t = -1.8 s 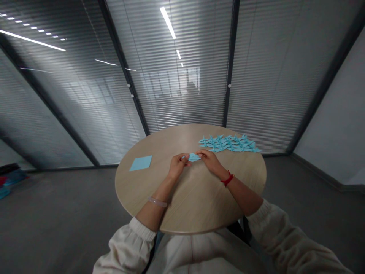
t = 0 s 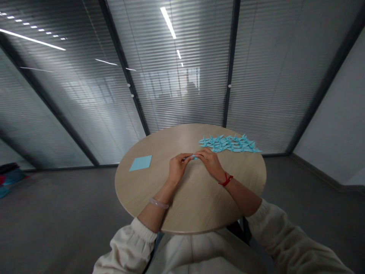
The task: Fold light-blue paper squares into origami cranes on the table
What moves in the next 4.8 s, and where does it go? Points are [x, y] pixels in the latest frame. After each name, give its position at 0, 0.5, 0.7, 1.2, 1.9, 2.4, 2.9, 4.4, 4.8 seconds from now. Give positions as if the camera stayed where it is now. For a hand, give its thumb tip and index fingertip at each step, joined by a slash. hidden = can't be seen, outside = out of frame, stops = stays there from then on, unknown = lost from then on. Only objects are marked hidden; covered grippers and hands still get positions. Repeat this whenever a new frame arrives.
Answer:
right hand: [196, 155]/[193, 157] [195, 155]/[193, 157] [195, 155]/[194, 158] [198, 153]/[198, 157] [196, 156]/[197, 160] [193, 159]/[195, 158] [194, 159]/[198, 162] [195, 156]/[193, 157] [197, 157]/[190, 156]

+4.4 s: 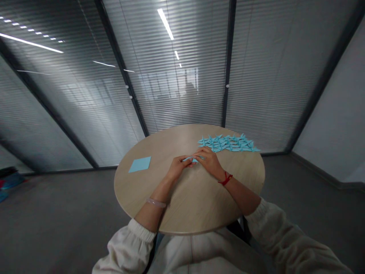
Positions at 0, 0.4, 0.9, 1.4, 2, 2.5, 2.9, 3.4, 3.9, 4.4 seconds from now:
light-blue partly folded origami paper: [193, 160] [192, 158] [193, 157] [192, 158] [193, 158] [193, 159] [193, 159] [193, 158] [188, 157] [186, 157]
left hand: [195, 159]/[195, 160] [191, 157]/[193, 158] [191, 156]/[192, 155] [191, 156]/[192, 156] [190, 156]/[191, 156] [192, 156]/[192, 159] [191, 156]/[192, 159] [190, 156]/[192, 158] [192, 159]/[190, 156] [192, 159]/[188, 156]
right hand: [194, 157]/[192, 157] [196, 157]/[189, 156] [197, 154]/[193, 149] [194, 155]/[194, 156] [194, 155]/[194, 157] [194, 156]/[193, 157] [196, 157]/[192, 157] [199, 155]/[193, 154] [195, 156]/[189, 155] [194, 158]/[188, 156]

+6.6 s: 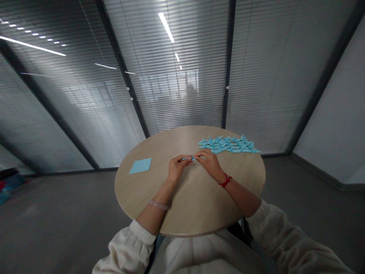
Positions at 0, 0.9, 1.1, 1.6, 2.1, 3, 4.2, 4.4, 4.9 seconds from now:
light-blue partly folded origami paper: [192, 159] [193, 161] [191, 161] [190, 156] [192, 157] [193, 158] [193, 164] stops
left hand: [192, 158]/[191, 157] [192, 159]/[190, 158] [193, 159]/[191, 159] [194, 160]/[185, 148] [191, 159]/[186, 149] [192, 158]/[192, 158] stops
right hand: [195, 157]/[194, 158] [194, 159]/[193, 159] [192, 161]/[191, 160] [194, 157]/[194, 158] [192, 159]/[194, 157] [193, 160]/[195, 158] [191, 165]/[195, 158] stops

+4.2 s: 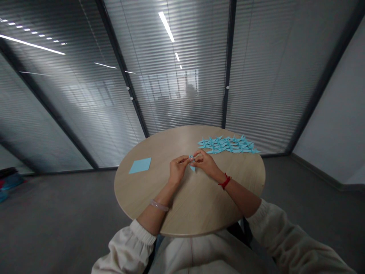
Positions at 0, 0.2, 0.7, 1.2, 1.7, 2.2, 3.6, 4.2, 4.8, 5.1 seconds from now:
light-blue partly folded origami paper: [193, 164] [193, 165] [192, 166] [191, 166] [188, 164] [185, 164] [190, 166] [192, 162] stops
left hand: [193, 159]/[193, 159] [193, 159]/[193, 158] [193, 159]/[192, 159] [190, 156]/[190, 160] [184, 153]/[184, 158] [183, 152]/[182, 157] [191, 160]/[187, 159] [191, 161]/[187, 156] [194, 160]/[190, 155] [193, 158]/[189, 157]
right hand: [190, 165]/[195, 158] [191, 165]/[194, 158] [190, 167]/[193, 159] [189, 169]/[191, 160] [189, 171]/[189, 161] [191, 164]/[188, 159] [190, 165]/[190, 164] [192, 160]/[193, 160] stops

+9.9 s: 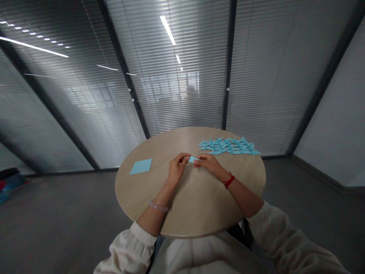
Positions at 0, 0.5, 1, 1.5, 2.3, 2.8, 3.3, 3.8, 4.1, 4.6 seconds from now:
left hand: [190, 158]/[190, 156] [194, 161]/[195, 156] [196, 162]/[197, 164] [194, 161]/[196, 162] [192, 160]/[193, 158] [194, 160]/[188, 151] [196, 161]/[190, 151] [197, 163]/[192, 153] [198, 166]/[195, 156] [198, 163]/[199, 167]
right hand: [193, 161]/[195, 164] [200, 152]/[193, 159] [195, 159]/[195, 163] [196, 160]/[190, 159] [201, 163]/[188, 154] [196, 158]/[193, 159] [197, 157]/[197, 159] [195, 158]/[195, 160] [200, 153]/[201, 156] [196, 158]/[197, 160]

